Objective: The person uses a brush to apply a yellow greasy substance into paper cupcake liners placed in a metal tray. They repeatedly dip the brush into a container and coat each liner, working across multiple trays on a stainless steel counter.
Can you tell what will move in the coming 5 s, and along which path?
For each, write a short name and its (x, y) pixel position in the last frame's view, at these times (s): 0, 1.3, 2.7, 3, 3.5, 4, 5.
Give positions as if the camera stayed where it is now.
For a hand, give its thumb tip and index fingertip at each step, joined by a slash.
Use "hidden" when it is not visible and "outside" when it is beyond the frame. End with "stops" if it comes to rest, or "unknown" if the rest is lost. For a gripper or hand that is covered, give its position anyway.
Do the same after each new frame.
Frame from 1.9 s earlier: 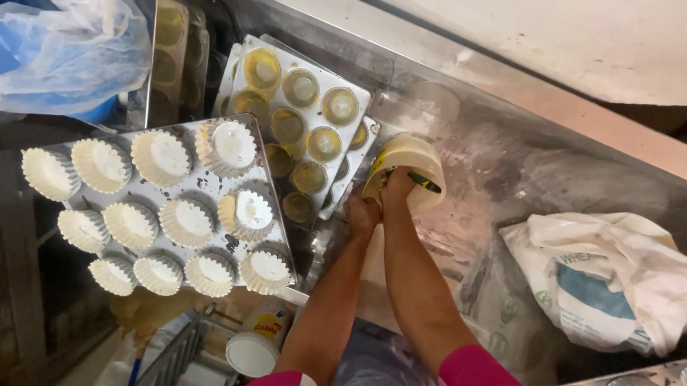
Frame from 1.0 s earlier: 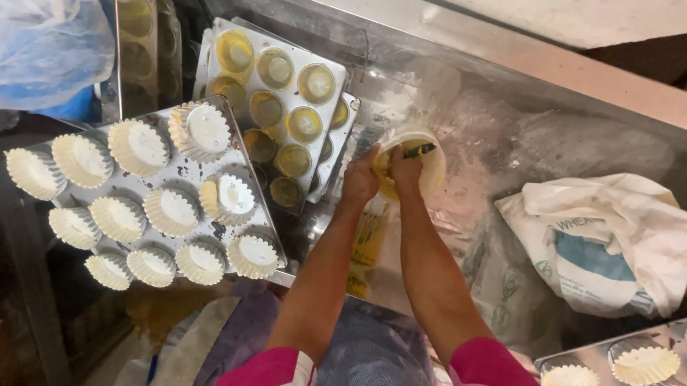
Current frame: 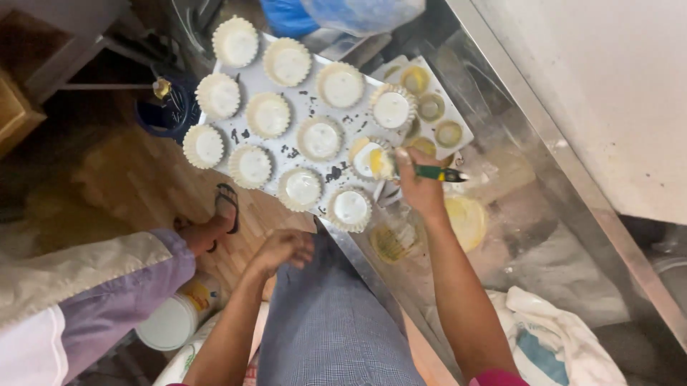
green-handled pastry brush: (416, 169) (381, 198) (386, 156) (371, 153) (404, 154) (394, 155) (308, 130)
left hand: (302, 241)/(310, 239) (257, 185)/(259, 179) (249, 180)/(246, 171) (250, 182)/(249, 172) (250, 184)/(247, 173) (253, 183)/(251, 172) (250, 176)/(246, 161)
right hand: (400, 151)/(397, 164) (373, 173)/(369, 187) (362, 162)/(375, 158) (349, 160)/(365, 174) (391, 143)/(390, 156) (378, 139)/(375, 155) (294, 139)/(312, 139)

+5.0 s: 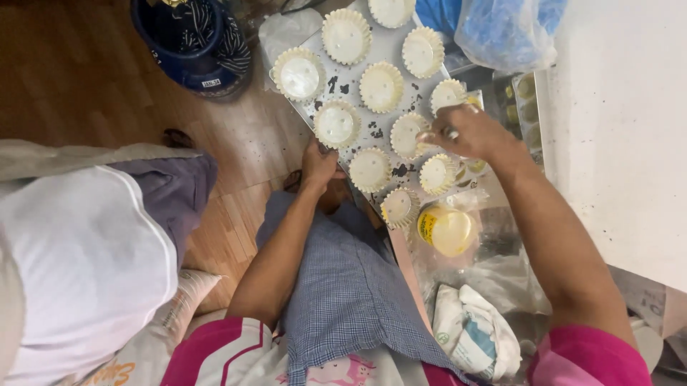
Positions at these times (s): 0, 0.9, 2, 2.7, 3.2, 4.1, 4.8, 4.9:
green-handled pastry brush: (442, 134) (438, 126) (416, 116) (437, 131) (448, 188) (464, 178) (459, 180) (460, 174)
right hand: (426, 137)/(438, 142) (421, 129)/(427, 143) (405, 130)/(424, 124) (424, 122)/(419, 140) (436, 181)/(440, 182) (449, 168)/(446, 176) (445, 175)/(440, 182) (446, 175)/(444, 185)

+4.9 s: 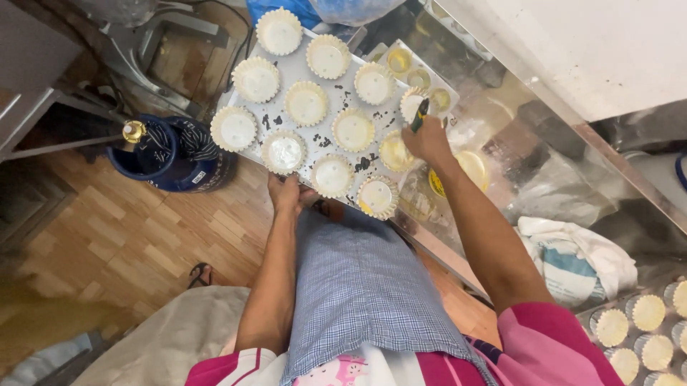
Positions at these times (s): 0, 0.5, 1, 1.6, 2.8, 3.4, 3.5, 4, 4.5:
green-handled pastry brush: (416, 122) (411, 131) (450, 105) (429, 96) (458, 84) (456, 111) (461, 88) (422, 100) (419, 110)
left hand: (296, 175)/(279, 166) (295, 173)/(277, 165) (291, 173)/(274, 164) (290, 171)/(276, 163) (283, 171)/(270, 162) (288, 166)/(275, 156) (287, 165)/(273, 155) (286, 167)/(273, 159) (291, 171)/(283, 167)
right hand: (403, 132)/(411, 141) (395, 141)/(402, 144) (436, 102)/(439, 112) (409, 102)/(413, 102) (431, 76)/(446, 104) (437, 125)/(437, 118) (439, 89)/(451, 100) (412, 108)/(414, 104) (415, 111)/(416, 109)

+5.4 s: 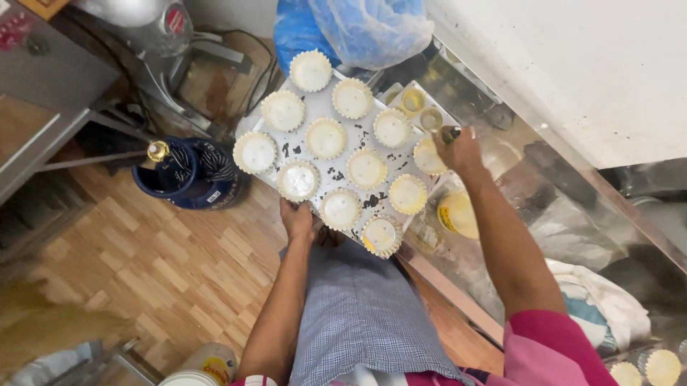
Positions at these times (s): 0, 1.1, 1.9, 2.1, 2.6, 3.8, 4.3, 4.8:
green-handled pastry brush: (447, 136) (428, 145) (458, 146) (461, 141) (446, 153) (452, 136) (426, 187) (432, 183)
left hand: (309, 200)/(296, 192) (310, 210)/(300, 204) (323, 214)/(315, 211) stops
right hand: (427, 140)/(440, 147) (416, 160)/(425, 150) (444, 144)/(441, 148) (450, 142)/(449, 144) (432, 164)/(435, 162) (434, 137)/(442, 136) (404, 189)/(410, 195) (418, 187)/(418, 185)

